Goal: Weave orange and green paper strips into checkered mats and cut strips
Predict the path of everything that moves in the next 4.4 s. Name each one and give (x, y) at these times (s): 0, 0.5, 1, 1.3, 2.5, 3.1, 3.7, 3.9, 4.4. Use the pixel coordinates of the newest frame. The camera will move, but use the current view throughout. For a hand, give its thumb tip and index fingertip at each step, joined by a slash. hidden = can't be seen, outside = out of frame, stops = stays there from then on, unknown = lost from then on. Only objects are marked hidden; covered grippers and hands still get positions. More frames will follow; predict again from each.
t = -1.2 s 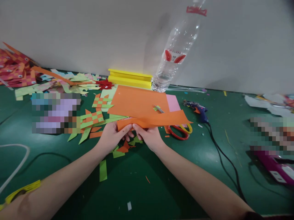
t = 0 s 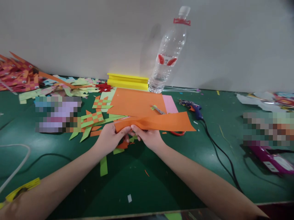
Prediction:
wide orange paper strip: (153, 123) (151, 132) (151, 131) (151, 130) (141, 123) stops
left hand: (130, 127)/(132, 136) (129, 135)/(130, 144) (128, 137)/(128, 146) (128, 135)/(128, 145) (124, 130)/(123, 139) (125, 131)/(125, 139) (125, 133)/(125, 139) (125, 134)/(125, 141) (127, 134)/(127, 142)
right hand: (132, 126)/(138, 135) (132, 134)/(137, 144) stops

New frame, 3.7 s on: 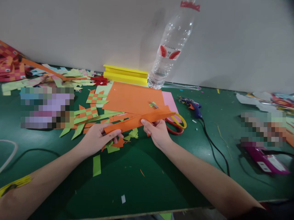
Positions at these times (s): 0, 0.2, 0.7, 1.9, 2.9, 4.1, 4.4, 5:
wide orange paper strip: (139, 120) (139, 121) (139, 121) (123, 128) (125, 125) (109, 122) (104, 122) (104, 121)
left hand: (121, 131)/(121, 137) (121, 132)/(121, 139) (123, 133)/(122, 141) (121, 131)/(115, 146) (120, 129)/(114, 146) (109, 120)/(107, 127) (120, 129)/(116, 136) (122, 130)/(117, 138)
right hand: (142, 119)/(146, 122) (142, 120)/(147, 126) (143, 118)/(145, 123) (134, 129)/(143, 136) (138, 124)/(141, 124) (135, 128)/(138, 131) (130, 135)/(133, 136) (130, 135)/(129, 134)

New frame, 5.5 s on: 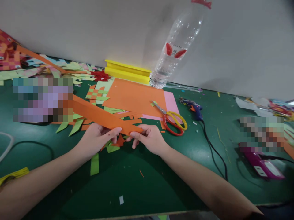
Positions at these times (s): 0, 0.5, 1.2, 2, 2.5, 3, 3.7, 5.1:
wide orange paper strip: (103, 118) (103, 118) (93, 122) (88, 126) (93, 119) (92, 119) (122, 114) (156, 139)
left hand: (122, 129)/(115, 138) (122, 129)/(116, 137) (123, 136)/(115, 146) (125, 140)/(121, 147) (122, 130)/(115, 142) (120, 127)/(113, 140) (107, 116)/(100, 127) (129, 143)/(125, 150)
right hand: (129, 134)/(128, 135) (130, 133)/(129, 135) (129, 139)/(129, 139) (127, 144)/(130, 146) (129, 136)/(135, 138) (132, 132)/(139, 135) (155, 118)/(158, 123) (128, 144)/(125, 152)

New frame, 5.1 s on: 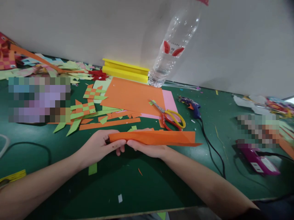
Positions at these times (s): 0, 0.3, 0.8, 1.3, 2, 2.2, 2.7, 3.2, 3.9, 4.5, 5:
wide orange paper strip: (154, 137) (155, 137) (154, 133) (154, 133) (154, 134) (153, 133) (154, 133) (153, 131) (149, 128) (150, 128) (153, 132)
left hand: (127, 142)/(123, 149) (124, 137)/(121, 143) (126, 137)/(122, 145) (126, 138)/(122, 146) (127, 138)/(123, 146) (126, 138)/(123, 146) (125, 139)/(124, 146) (125, 140)/(123, 145) (125, 140)/(122, 148) stops
right hand: (126, 143)/(124, 151) (127, 137)/(124, 145) (127, 135)/(128, 144) (127, 136)/(130, 145) (126, 136)/(130, 144) (126, 136)/(130, 143) (125, 136)/(134, 144) (127, 136)/(130, 142) (130, 132)/(139, 139) (127, 141)/(128, 139) (126, 142)/(123, 140)

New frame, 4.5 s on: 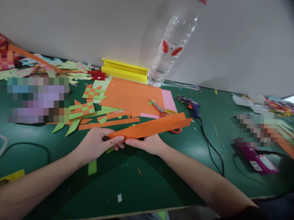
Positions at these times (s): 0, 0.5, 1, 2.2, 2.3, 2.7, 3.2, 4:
wide orange paper strip: (150, 128) (152, 131) (151, 130) (141, 117) (142, 117) (142, 117) (138, 120) (135, 124)
left hand: (124, 139)/(122, 147) (124, 140)/(122, 147) (124, 140)/(122, 147) (125, 143)/(120, 152) (125, 144)/(120, 153) (126, 144)/(120, 152) (126, 149)/(120, 155) (127, 152)/(118, 159)
right hand: (126, 140)/(127, 139) (125, 141)/(123, 139) (126, 141)/(125, 138) (132, 127)/(136, 135) (133, 127)/(137, 134) (133, 128)/(136, 133) (135, 124)/(140, 132) (139, 119)/(144, 130)

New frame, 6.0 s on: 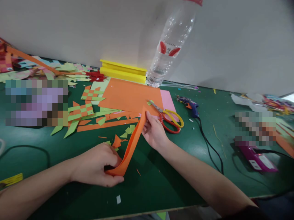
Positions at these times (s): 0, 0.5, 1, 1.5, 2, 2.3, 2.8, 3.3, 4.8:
wide orange paper strip: (133, 144) (132, 136) (132, 112) (123, 121) (114, 130) stops
red and yellow scissors: (164, 114) (164, 114) (164, 114) (164, 114) (164, 114) (164, 114) (164, 114) (165, 113) (163, 107)
left hand: (123, 177)/(105, 170) (119, 166)/(101, 169) (101, 111)/(95, 124) unknown
right hand: (145, 111)/(146, 119) (150, 108)/(153, 116) (162, 113)/(166, 123) (148, 124)/(156, 132) (138, 139)/(136, 125) (126, 167)/(120, 139) (140, 146)/(138, 143) (160, 119)/(157, 122) (165, 116)/(168, 108)

